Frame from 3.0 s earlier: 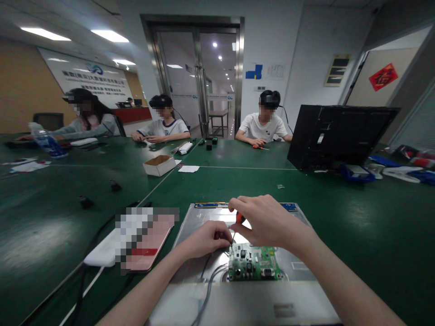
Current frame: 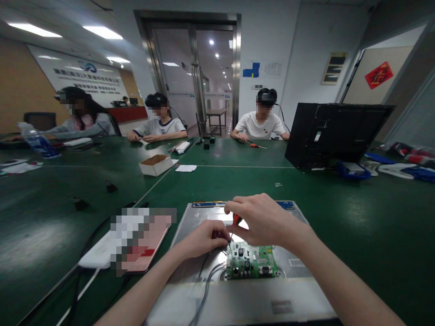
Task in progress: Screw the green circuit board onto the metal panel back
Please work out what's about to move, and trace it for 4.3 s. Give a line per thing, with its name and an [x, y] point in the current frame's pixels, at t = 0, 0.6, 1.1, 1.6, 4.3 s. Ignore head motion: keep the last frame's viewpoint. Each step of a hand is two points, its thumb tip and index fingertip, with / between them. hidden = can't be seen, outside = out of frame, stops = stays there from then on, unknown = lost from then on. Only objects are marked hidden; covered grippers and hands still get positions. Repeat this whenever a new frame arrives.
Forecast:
orange and black screwdriver: [236, 221] [236, 221] [236, 222] [236, 220] [250, 254]
right hand: [232, 226]/[233, 221] [235, 227]/[230, 220] [236, 229]/[229, 220] [237, 224]/[231, 217] [246, 289]/[231, 231]

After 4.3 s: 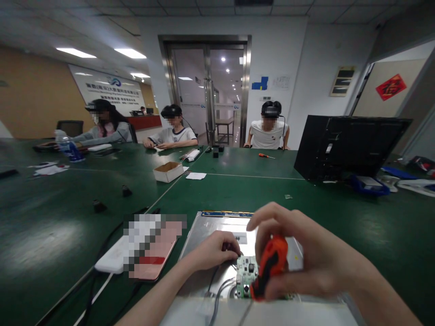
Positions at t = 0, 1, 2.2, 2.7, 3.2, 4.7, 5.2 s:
orange and black screwdriver: [268, 270] [246, 224] [244, 228] stops
right hand: [264, 307]/[248, 244] [243, 233]/[239, 222] [240, 233]/[240, 226] [243, 232]/[240, 225] [244, 235]/[239, 227] stops

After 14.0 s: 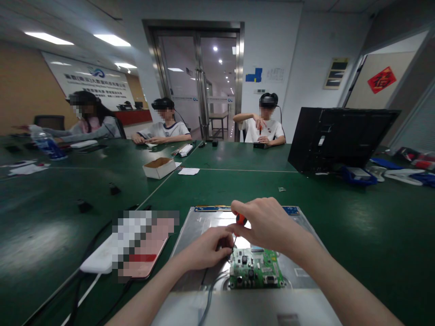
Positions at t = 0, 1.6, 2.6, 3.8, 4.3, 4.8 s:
right hand: [233, 226]/[238, 221] [234, 226]/[235, 218] [236, 224]/[230, 214] [238, 229]/[230, 216] stops

